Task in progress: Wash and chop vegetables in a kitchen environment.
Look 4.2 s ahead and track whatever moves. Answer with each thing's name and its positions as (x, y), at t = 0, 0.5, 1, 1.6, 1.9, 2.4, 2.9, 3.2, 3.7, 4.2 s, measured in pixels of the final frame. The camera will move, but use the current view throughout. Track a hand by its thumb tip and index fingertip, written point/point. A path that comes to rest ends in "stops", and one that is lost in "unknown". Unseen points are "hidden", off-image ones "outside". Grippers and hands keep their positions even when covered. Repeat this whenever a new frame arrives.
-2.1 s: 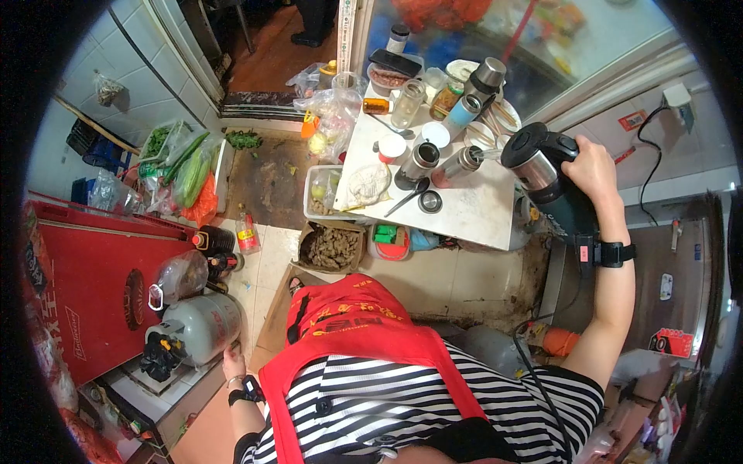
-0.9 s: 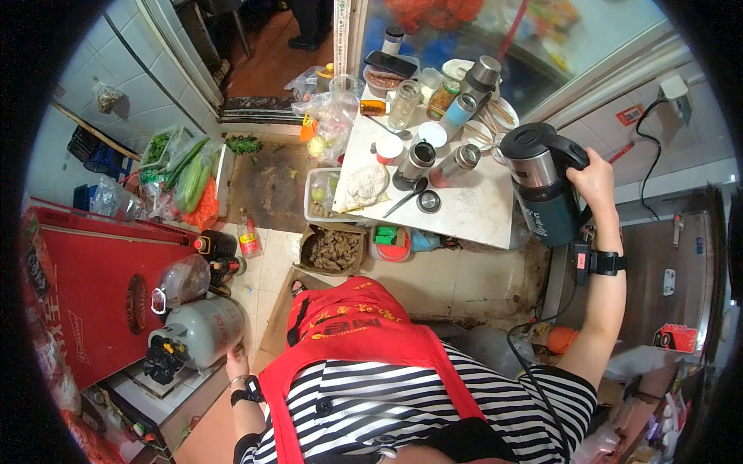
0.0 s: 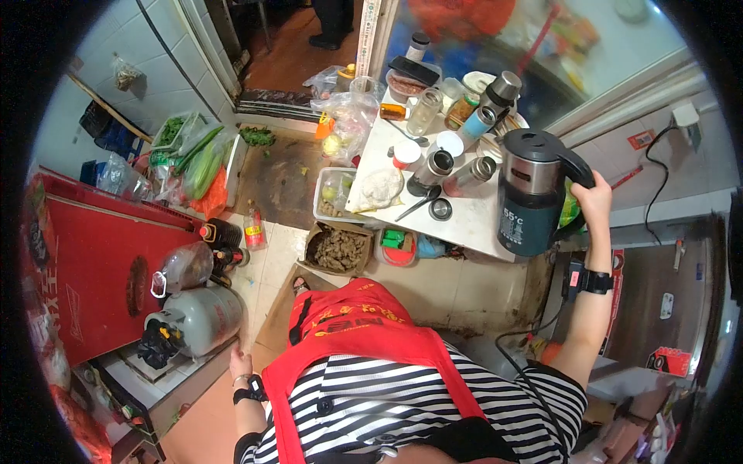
dark teal and steel electric kettle: (532, 191) (527, 191) (512, 189) (515, 190) (515, 190) (515, 190) (515, 190) (515, 190) (515, 190) hidden
left hand: (247, 356)/(237, 345) (243, 352)/(231, 341) (241, 348)/(229, 336) (245, 355)/(236, 345) (211, 331)/(205, 322) (173, 295)/(171, 290) (184, 280)/(186, 280) (185, 165)/(186, 168) (244, 53)/(244, 58) (263, 6)/(265, 13)
right hand: (576, 186)/(580, 178) (557, 205)/(563, 204) (525, 211)/(539, 212) (516, 244)/(516, 251) (421, 314)/(419, 320) (320, 251)/(320, 248) (292, 175)/(292, 178) (291, 96)/(294, 98) (300, 64)/(301, 69) outside

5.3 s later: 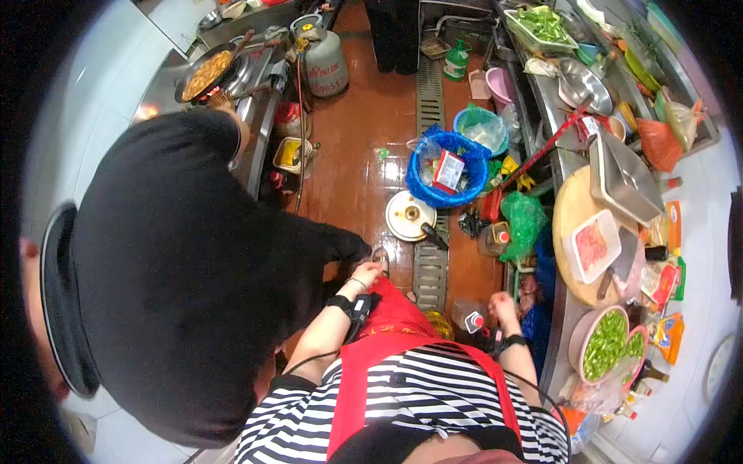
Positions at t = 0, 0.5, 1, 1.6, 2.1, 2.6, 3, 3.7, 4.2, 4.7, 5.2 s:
plastic basket of chopped leafy greens: (540, 28) (540, 28) (540, 28) (540, 28) (541, 28) (540, 23) outside outside stops
left hand: (381, 269)/(382, 267) (352, 193)/(353, 196) (331, 87)/(332, 90) (359, 43)/(361, 46) (455, 13)/(455, 16) (463, 24)/(460, 26) (454, 28)/(451, 31) (443, 28)/(441, 31) (440, 23)/(439, 25) (457, 18)/(457, 20) (492, 0)/(493, 4)
right hand: (492, 297)/(491, 299) (466, 311)/(468, 315) (458, 152)/(457, 154) (483, 53)/(482, 55) (525, 32)/(523, 36) (521, 24)/(527, 30) outside outside outside (530, 26)/(529, 30) (542, 20)/(541, 22)

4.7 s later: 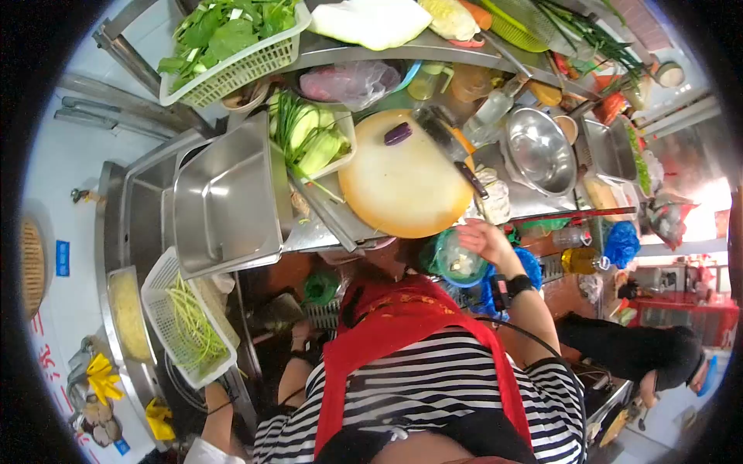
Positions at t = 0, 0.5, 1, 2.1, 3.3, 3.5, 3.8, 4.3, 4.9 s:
steel bowl with bagged meat: (348, 81) (348, 81) (348, 81) (410, 127) outside stops
white basket of pale green zucchini: (313, 139) (313, 139) (313, 139) (313, 139) (313, 139) (313, 139) (313, 139) (315, 133) (351, 139)
bunch of green onions: (288, 130) (288, 130) (288, 130) (288, 130) (288, 130) (288, 130) (288, 130) (288, 130) (327, 138)
left hand: (313, 319)/(313, 317) (328, 283)/(330, 278) (333, 328)/(333, 323) (340, 321)/(339, 318) (345, 319)/(344, 314) (349, 315)/(349, 309) (346, 311)/(347, 305) (327, 240)/(335, 234) (313, 224)/(305, 225)
right hand: (473, 223)/(464, 220) (440, 185)/(432, 185) (394, 104)/(387, 109) (463, 133)/(447, 131) outside outside (457, 39)/(448, 47) (347, 143)/(350, 144) (407, 142)/(409, 139)

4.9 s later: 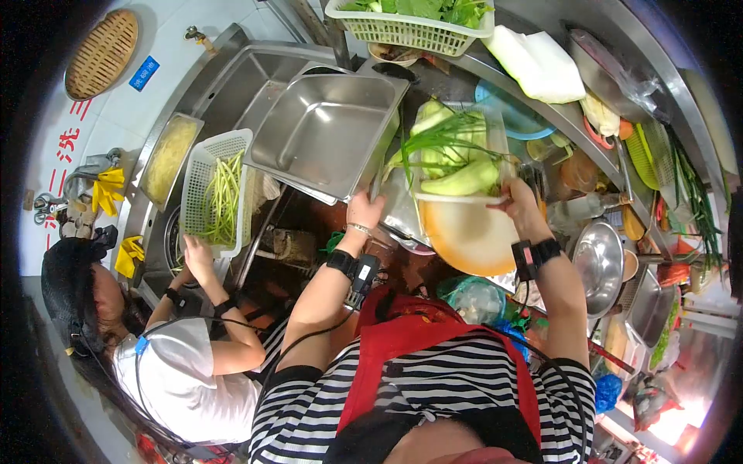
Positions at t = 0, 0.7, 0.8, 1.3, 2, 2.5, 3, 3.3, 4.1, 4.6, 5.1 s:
white basket of pale green zucchini: (460, 151) (465, 183) (465, 179) (467, 179) (466, 183) (457, 186) (474, 221) (498, 225) (449, 254) (465, 258) (461, 234)
bunch of green onions: (441, 137) (442, 172) (441, 177) (413, 119) (417, 126) (409, 160) stops
left hand: (382, 196)/(374, 192) (406, 196)/(397, 179) (402, 188)/(394, 179) (400, 165)/(388, 154) (413, 159)/(397, 154) (422, 185)/(420, 180) (418, 238)/(418, 227) (431, 257)/(427, 230) (400, 298)/(385, 255) (414, 290)/(402, 250) (420, 254)/(416, 227)
right hand: (502, 186)/(505, 184) (502, 226)/(501, 221) (501, 229)/(501, 223) (503, 241)/(497, 242) (494, 244)/(494, 241) (499, 224)/(498, 220) (507, 280)/(505, 268) (529, 293)/(528, 283) (527, 282)/(525, 279) (531, 290)/(527, 279) (512, 269)/(511, 250)

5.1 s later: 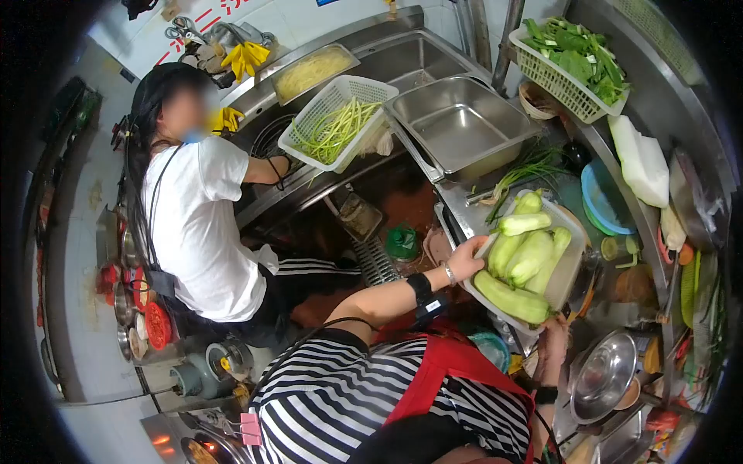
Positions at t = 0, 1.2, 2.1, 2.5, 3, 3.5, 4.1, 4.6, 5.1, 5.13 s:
white basket of pale green zucchini: (525, 260) (541, 263) (350, 150) (323, 141) (273, 121) (247, 117) (244, 79) (330, 91) (303, 90) (303, 92)
left hand: (481, 261)/(490, 238) (468, 297)/(488, 247) (318, 224)/(309, 181) (299, 206)/(288, 173) (262, 168)/(250, 154) (243, 138)/(240, 136) (238, 118)/(226, 107) (301, 148)/(294, 119) (281, 152)/(270, 124) (280, 154)/(270, 125)
right hand: (545, 322)/(551, 307) (567, 325)/(568, 308) (432, 155)/(414, 142) (386, 132)/(373, 125) (311, 85)/(307, 90) (333, 143)/(332, 138) (391, 169)/(386, 168) (407, 76)/(390, 85) (385, 85)/(370, 83) (383, 87)/(368, 85)

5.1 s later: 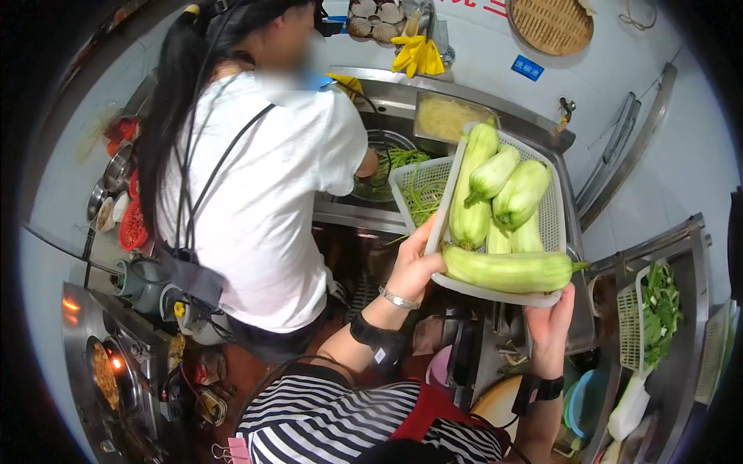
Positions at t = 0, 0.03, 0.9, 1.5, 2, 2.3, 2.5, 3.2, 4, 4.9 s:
white basket of pale green zucchini: (505, 212) (502, 213) (515, 259) (549, 424) (525, 411) (521, 405) (522, 406) (521, 405) (528, 445) (483, 182)
left hand: (443, 264)/(447, 210) (440, 264)/(445, 210) (445, 292)/(459, 246) (496, 414)/(527, 392) (499, 396)/(511, 384) (497, 329)/(493, 321) (507, 312)/(503, 306) (507, 322)/(506, 318) (481, 446)/(497, 436) (410, 163)/(425, 157)
right hand: (561, 279)/(550, 259) (558, 279)/(548, 259) (546, 335)/(551, 302) outside (490, 455)/(508, 445) (490, 455)/(498, 447) (492, 452)/(494, 447) (507, 442)/(506, 439) outside (540, 224)/(535, 219)

